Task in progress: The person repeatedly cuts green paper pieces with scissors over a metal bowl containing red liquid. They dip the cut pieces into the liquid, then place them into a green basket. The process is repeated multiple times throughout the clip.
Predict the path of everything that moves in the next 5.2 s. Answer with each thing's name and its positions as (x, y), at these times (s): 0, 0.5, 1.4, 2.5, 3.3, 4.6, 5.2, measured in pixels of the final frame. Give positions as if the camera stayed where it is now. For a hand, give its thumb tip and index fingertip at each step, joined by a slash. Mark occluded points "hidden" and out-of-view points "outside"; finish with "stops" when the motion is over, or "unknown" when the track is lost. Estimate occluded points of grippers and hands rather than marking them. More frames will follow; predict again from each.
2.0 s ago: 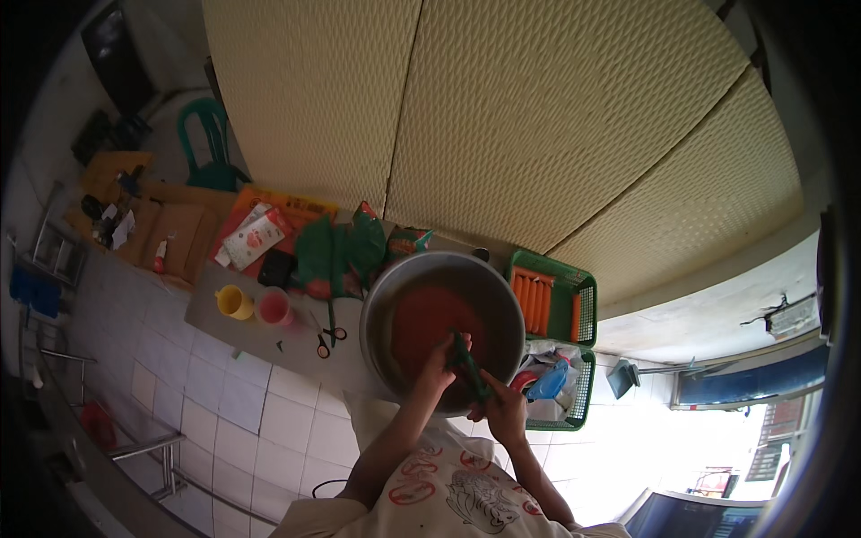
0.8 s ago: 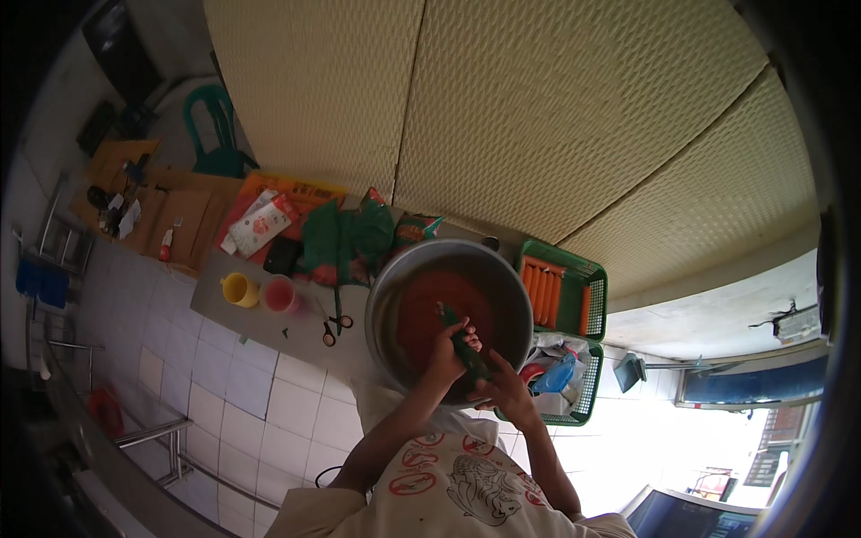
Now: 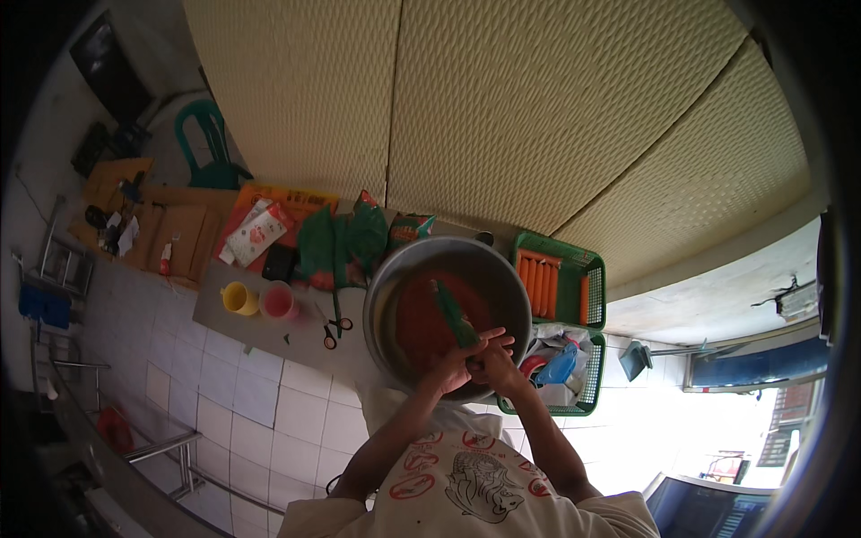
green sauce pouch: (456, 320) (461, 342) (472, 355) (459, 353) (467, 345) (472, 350) (471, 353)
left hand: (482, 342)/(502, 330) (488, 342)/(509, 348) (478, 330)/(483, 343) (462, 335)/(468, 335) (473, 337)/(480, 343) (474, 341)/(475, 352) (475, 343)/(483, 354)
right hand: (475, 363)/(475, 362) (478, 364)/(479, 358) (486, 394)/(486, 390) (506, 359)/(498, 359) (459, 311)/(457, 312) (469, 309)/(467, 309) (467, 327)/(458, 334)

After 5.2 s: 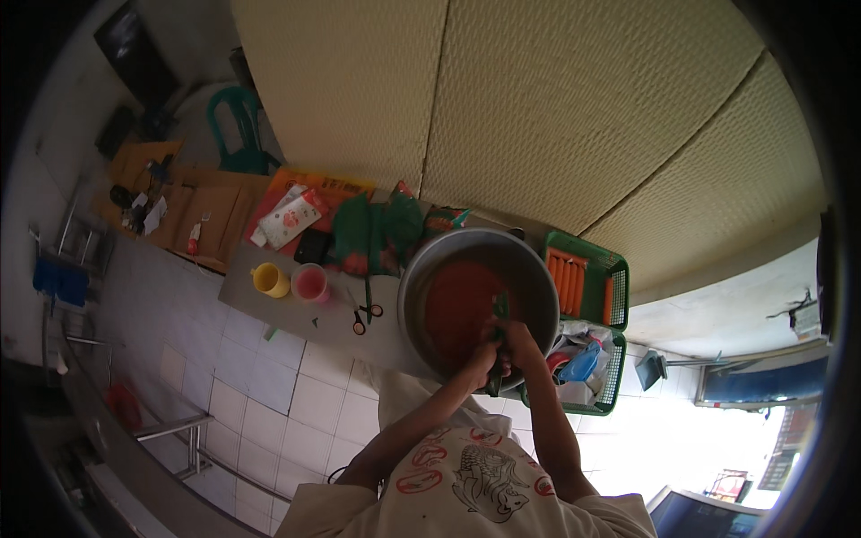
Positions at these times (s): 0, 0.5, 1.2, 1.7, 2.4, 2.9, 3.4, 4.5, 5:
green sauce pouch: (499, 344) (521, 344) (349, 317) (347, 311) (348, 305) (299, 296) (190, 291) (204, 281) (222, 273)
green packaging strip: (369, 293) (369, 293) (369, 293) (369, 293) (369, 293) (369, 293) (369, 293) (244, 304) (250, 274)
left hand: (504, 335)/(511, 346) (400, 375)/(412, 381) (263, 328)/(274, 330) (275, 332)/(286, 334) (362, 323)/(356, 289) (301, 315)/(293, 299) (202, 305)/(197, 296) (209, 298)/(204, 287) (223, 291)/(219, 280)
right hand: (496, 319)/(487, 326) (514, 319)/(520, 320) (367, 307)/(386, 306) (382, 303)/(400, 297) (394, 325)/(404, 320) (378, 321)/(390, 320) (380, 325)/(387, 326) (254, 302)/(254, 304) (254, 293)/(255, 297)

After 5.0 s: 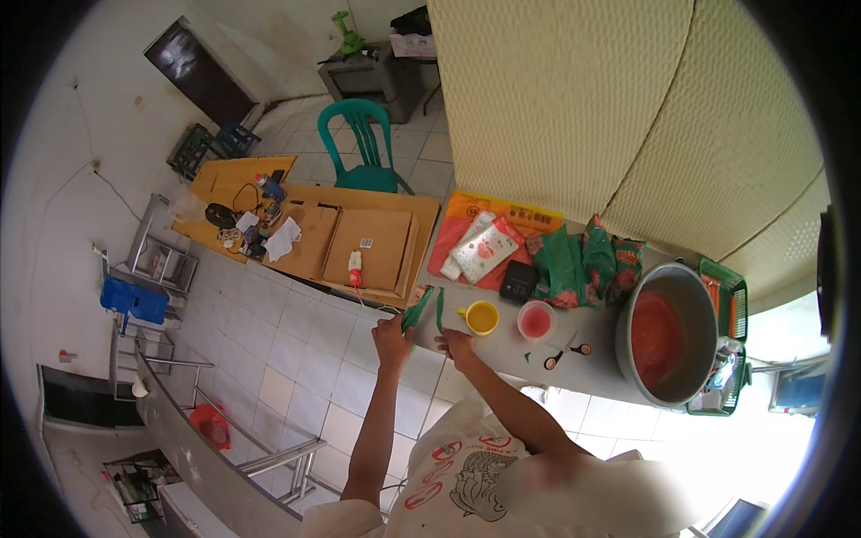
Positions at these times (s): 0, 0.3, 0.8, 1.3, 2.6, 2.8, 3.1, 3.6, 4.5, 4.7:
green sauce pouch: (414, 311) (423, 317) (419, 310) (429, 311) (443, 318) stops
green sauce pouch: (599, 254) (599, 254) (599, 254) (599, 254) (599, 254) (599, 254) (599, 254) (627, 230) (557, 393) (554, 395)
left hand: (409, 329)/(403, 317) (417, 327)/(417, 315) (424, 315)/(423, 305) (431, 332)/(418, 298) (593, 292)/(595, 276) (580, 292)/(584, 281) (598, 268)/(603, 264) (634, 209)/(634, 206) (560, 404)/(565, 395) (546, 406)/(549, 399)
right hand: (443, 329)/(440, 332) (473, 366)/(467, 369) (543, 357)/(528, 350) (727, 507)/outside (801, 405)/(777, 428) (714, 412)/(698, 415) (624, 407)/(618, 404) (646, 380)/(646, 378) (577, 409)/(578, 404) (585, 377)/(582, 372)

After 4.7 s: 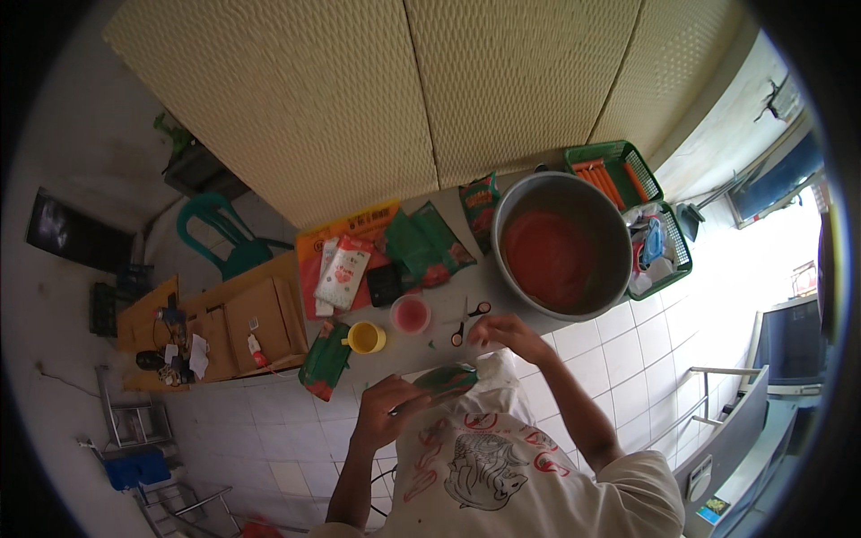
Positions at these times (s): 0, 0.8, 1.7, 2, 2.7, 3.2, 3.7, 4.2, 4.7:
green sauce pouch: (437, 385) (476, 348) (480, 334) (483, 332) stops
black and orange scissors: (465, 317) (523, 351) (518, 326) (526, 322) (561, 342) (542, 342) (536, 340) (532, 337) (524, 335)
left hand: (429, 401)/(427, 393) (466, 356)/(469, 349) (468, 333)/(475, 325) (472, 331)/(469, 321) (487, 329)/(491, 319) (486, 332)/(491, 322) (486, 334)/(492, 325) (485, 334)/(493, 324) (490, 336)/(496, 318)
right hand: (474, 346)/(472, 340) (523, 366)/(523, 356) (514, 337)/(517, 315) (520, 330)/(525, 309) (566, 367)/(567, 336) (554, 357)/(549, 333) (552, 353)/(544, 333) (538, 357)/(536, 334) (533, 355)/(531, 312)

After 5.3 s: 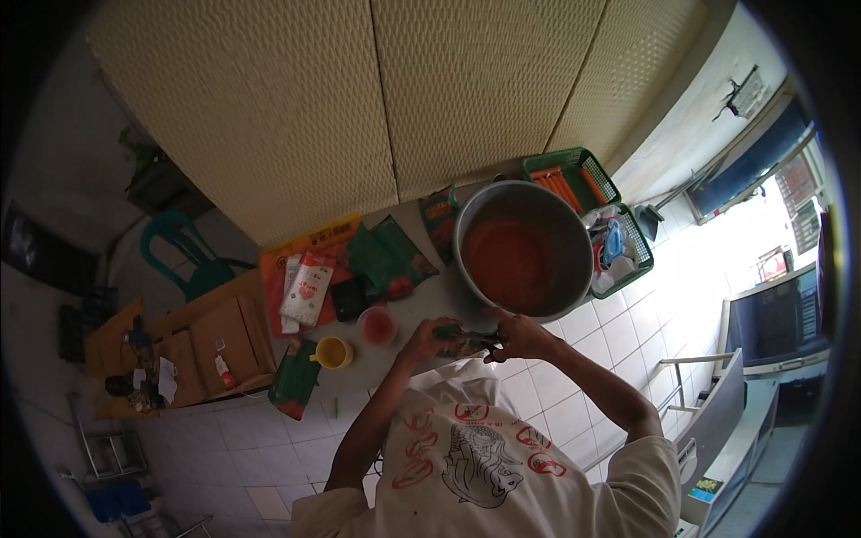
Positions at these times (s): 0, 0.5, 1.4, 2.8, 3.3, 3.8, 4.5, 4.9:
green sauce pouch: (459, 340) (458, 339) (453, 341) (448, 336) (451, 346) (451, 349) (458, 347) (487, 313)
black and orange scissors: (487, 343) (486, 335) (472, 336) (448, 305) (454, 303) (434, 312) (439, 301) (439, 301)
left hand: (460, 339)/(463, 326) (463, 340)/(466, 330) (463, 346)/(467, 336) (454, 340)/(458, 330) (449, 358)/(450, 348) (445, 363)/(447, 353) (453, 355)/(455, 347) (491, 297)/(487, 284)
right hand: (493, 360)/(490, 314) (494, 352)/(485, 309) (484, 348)/(464, 318) (462, 322)/(443, 300) (459, 324)/(462, 312) (444, 315)/(442, 306) (464, 377)/(476, 339) (472, 358)/(473, 336)

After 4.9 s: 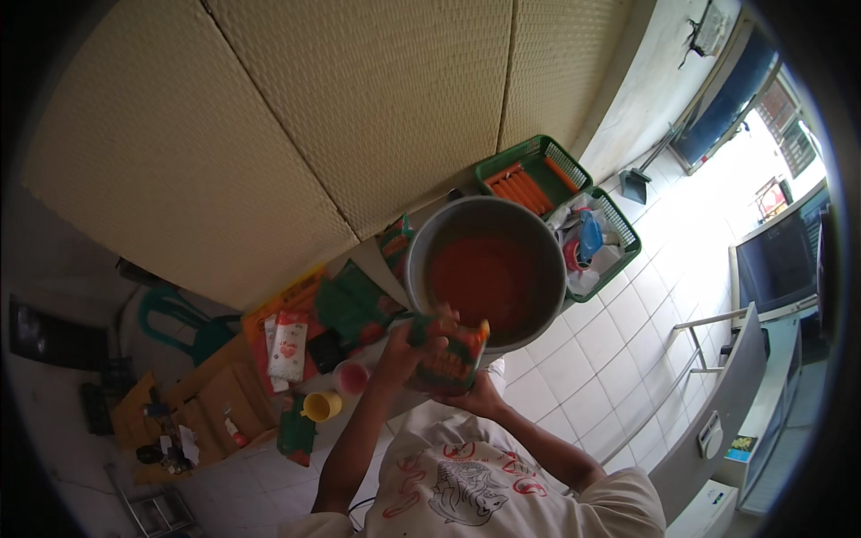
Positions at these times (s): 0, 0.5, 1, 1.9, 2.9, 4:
green sauce pouch: (447, 355) (491, 299) (492, 278) (499, 253) (499, 251) (510, 252)
left hand: (441, 345)/(441, 327) (463, 277)/(446, 274) (489, 279)/(485, 262) (491, 257)/(486, 239) (497, 256)/(490, 243) (504, 246)/(495, 235)
right hand: (441, 400)/(442, 376) (499, 309)/(485, 290) (501, 257)/(488, 269) (498, 236)/(483, 238) (507, 227)/(499, 229) (515, 237)/(509, 230)

